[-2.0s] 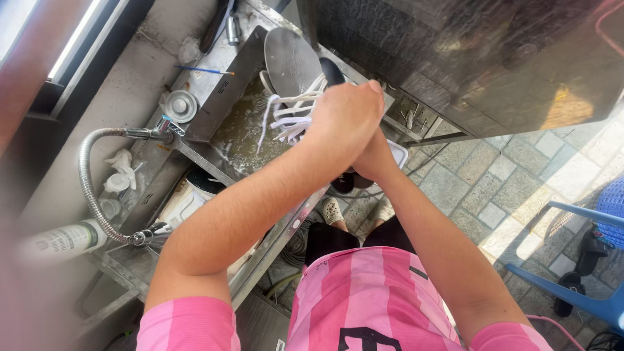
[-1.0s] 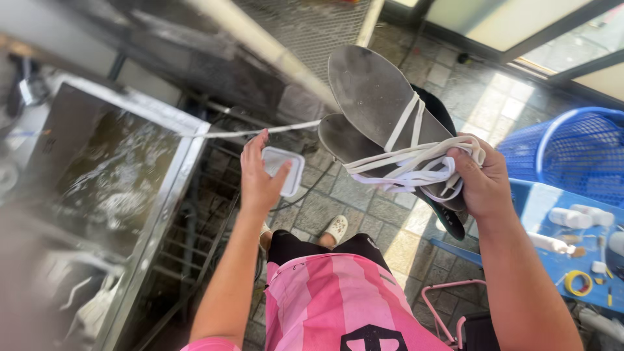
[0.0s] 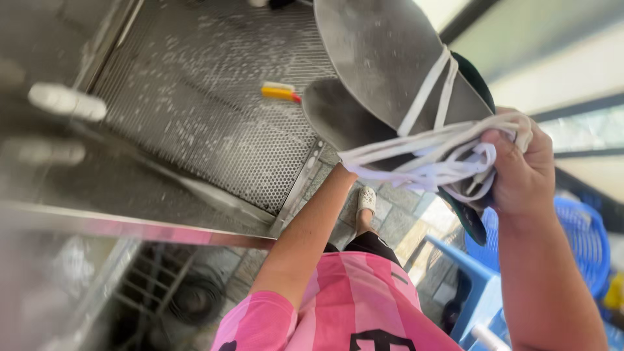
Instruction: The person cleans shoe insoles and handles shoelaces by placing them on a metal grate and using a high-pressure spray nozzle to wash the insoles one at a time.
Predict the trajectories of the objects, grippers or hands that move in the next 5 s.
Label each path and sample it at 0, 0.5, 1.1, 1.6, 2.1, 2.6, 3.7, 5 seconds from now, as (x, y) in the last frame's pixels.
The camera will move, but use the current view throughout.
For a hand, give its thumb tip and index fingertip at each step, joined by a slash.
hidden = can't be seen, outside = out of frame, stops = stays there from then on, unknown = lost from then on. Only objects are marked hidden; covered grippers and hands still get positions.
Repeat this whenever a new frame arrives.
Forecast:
grey insole: (402, 78) (230, 92) (214, 104) (221, 99) (221, 98) (217, 108) (178, 123) (187, 128)
grey insole: (346, 122) (200, 111) (198, 125) (201, 111) (203, 114) (202, 127) (162, 137) (162, 137)
stacked pair of black insoles: (468, 200) (267, 149) (232, 109) (242, 97) (243, 96) (233, 110) (158, 161) (158, 161)
bundle of white shoelaces: (434, 151) (239, 113) (208, 143) (218, 120) (219, 121) (212, 135) (172, 175) (178, 18)
left hand: (391, 133)/(387, 134) (245, 162)/(252, 149) (242, 152)/(226, 152) (259, 148)/(232, 162) (256, 146)/(241, 148) (256, 140)/(230, 140) (118, 195)/(124, 192) (231, 125)/(198, 110)
right hand: (494, 131)/(487, 126) (253, 107)/(253, 100) (314, 175)/(337, 156) (476, 128)/(492, 98) (515, 115)/(541, 85) (317, 147)/(304, 129) (328, 102)/(332, 94) (197, 17)/(192, 30)

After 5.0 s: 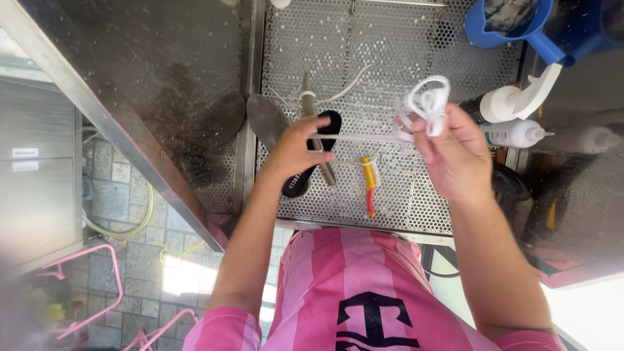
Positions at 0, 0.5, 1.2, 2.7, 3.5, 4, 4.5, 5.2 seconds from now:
grey insole: (312, 122) (353, 129) (330, 98) (308, 115) stops
grey insole: (268, 125) (268, 120) (287, 169) stops
bundle of white shoelaces: (425, 105) (540, 169) (581, 160) (513, 141) (374, 166) (470, 185) (482, 202) (462, 194)
left hand: (332, 152)/(328, 119) (293, 145)/(295, 130) (307, 119)/(316, 107) (310, 155)/(316, 152) (272, 133)/(283, 135) (258, 103)/(268, 104) (235, 95)/(242, 88) (403, 171)/(414, 156)
right hand: (436, 122)/(420, 117) outside/(608, 149) outside (521, 153)/(511, 149) (374, 181)/(373, 168) (472, 191)/(476, 184) (490, 201)/(502, 196) (532, 229)/(541, 223)

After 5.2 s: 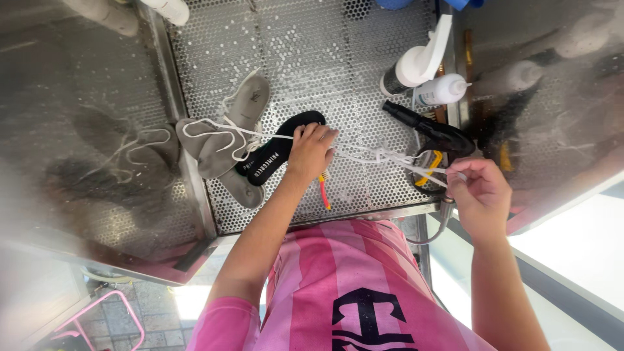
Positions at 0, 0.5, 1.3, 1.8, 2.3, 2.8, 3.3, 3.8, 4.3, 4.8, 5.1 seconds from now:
grey insole: (237, 122) (237, 122) (237, 122) (237, 122) (237, 122) (237, 122) (232, 117) (222, 145) (164, 130) outside outside
stacked pair of black insoles: (280, 149) (280, 149) (269, 137) (229, 177) stops
bundle of white shoelaces: (385, 158) (275, 132) (183, 147) (199, 142) (174, 153) (187, 164) (201, 161) (221, 155) (196, 87) (157, 131) (142, 139)
left hand: (331, 149)/(336, 132) (216, 125)/(217, 124) (274, 153)/(257, 128) (238, 156)/(221, 141) (173, 144)/(167, 139) (168, 171)/(161, 160) (206, 172)/(199, 141) (217, 161)/(196, 134) (183, 149)/(180, 155) (225, 157)/(194, 118) (143, 156)/(145, 148)
right hand: (451, 175)/(456, 167) (514, 177)/(519, 160) (367, 177)/(365, 167) (350, 174)/(355, 163) (294, 157)/(294, 149) (243, 148)/(241, 141) (208, 168)/(216, 160) (191, 141)/(200, 146) (192, 1)/(223, 41) (85, 100)/(124, 127) (149, 100)/(151, 111)

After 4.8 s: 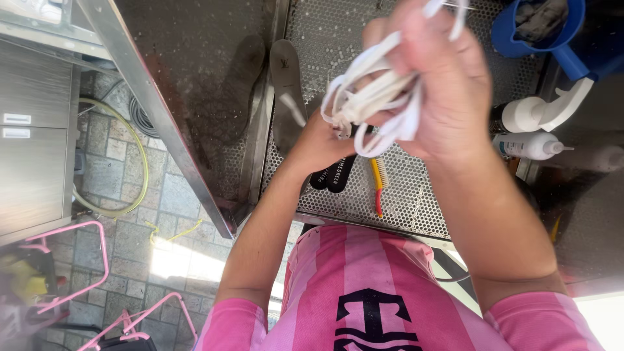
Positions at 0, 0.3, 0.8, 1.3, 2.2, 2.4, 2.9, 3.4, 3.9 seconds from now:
grey insole: (286, 93) (286, 93) (286, 93) (286, 93) (286, 93) (286, 93) (305, 88) (414, 127) (394, 94)
stacked pair of black insoles: (334, 170) (334, 170) (334, 170) (334, 170) (334, 170) (334, 170) (334, 170) (334, 170) (351, 120)
bundle of white shoelaces: (375, 93) (330, 95) (324, 72) (291, 106) (262, 171) (266, 153) (279, 163) (273, 154) (265, 167)
yellow and red scrub brush: (378, 185) (378, 185) (378, 185) (378, 185) (378, 185) (378, 185) (378, 185) (378, 185) (374, 172)
left hand: (376, 140)/(371, 94) (343, 109)/(344, 103) (289, 87)/(305, 66) (261, 150)/(301, 132) (280, 162)/(272, 159) (277, 162)/(272, 155) (292, 187)/(283, 169) (280, 172)/(262, 154) (357, 161)/(351, 135)
right hand: (427, 44)/(415, 79) (348, 62)/(334, 72) (346, 78)/(331, 84) (290, 120)/(283, 112) (294, 127)/(317, 91) (285, 130)/(312, 100) (320, 104)/(328, 95) (445, 102)/(428, 99) (366, 157)/(386, 141)

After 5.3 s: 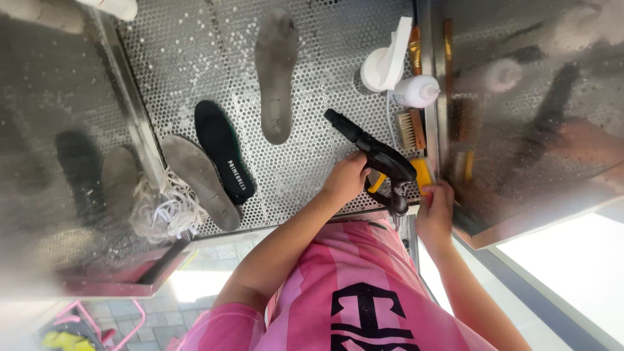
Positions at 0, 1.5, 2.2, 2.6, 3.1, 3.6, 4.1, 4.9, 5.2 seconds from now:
yellow and red scrub brush: (422, 175) (383, 167) stops
black high-pressure spray gun: (383, 159) (300, 231) (296, 223) (297, 218) (284, 216) (290, 206) (269, 209) (264, 202) (269, 186)
left hand: (368, 169)/(365, 160) (284, 185)/(279, 146) (278, 188)/(279, 147) (278, 188)/(280, 147) (277, 186)/(281, 147) (272, 184)/(281, 147) (273, 187)/(280, 149) (268, 182)/(279, 146) (266, 182)/(279, 146)
right hand: (427, 197)/(427, 188) (308, 245)/(311, 251) (304, 234)/(306, 244) (303, 230)/(308, 236) (294, 223)/(298, 229) (298, 213)/(302, 222) (278, 220)/(286, 226) (273, 207)/(284, 220) (276, 191)/(285, 205)

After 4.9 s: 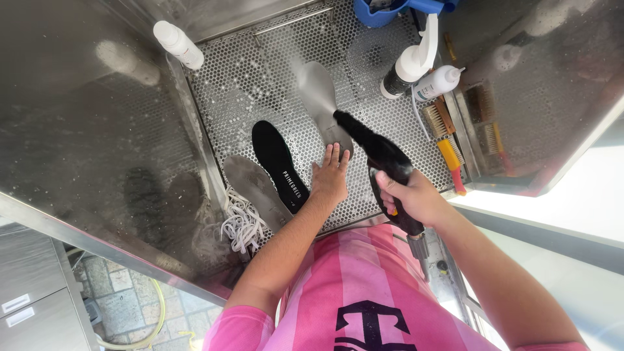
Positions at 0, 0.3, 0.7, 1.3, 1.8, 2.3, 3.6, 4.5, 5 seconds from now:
grey insole: (324, 109) (325, 108) (325, 109) (322, 112) (343, 112) (314, 125) (311, 128) stops
black high-pressure spray gun: (386, 158) (389, 144) (385, 140) (409, 173) (455, 184) (435, 172) (381, 179) (377, 187) (382, 171)
left hand: (339, 182)/(346, 150) (338, 183)/(347, 149) (338, 184)/(347, 149) (338, 156)/(337, 135) (333, 112)/(335, 105) (329, 154)/(324, 143) (331, 202)/(336, 167) stops
right hand: (378, 176)/(384, 192) (378, 162)/(384, 178) (373, 151)/(382, 171) (403, 203)/(402, 202) (462, 222)/(455, 212) (434, 200)/(433, 199) (372, 206)/(380, 211) (372, 212)/(379, 214) (371, 195)/(377, 199)

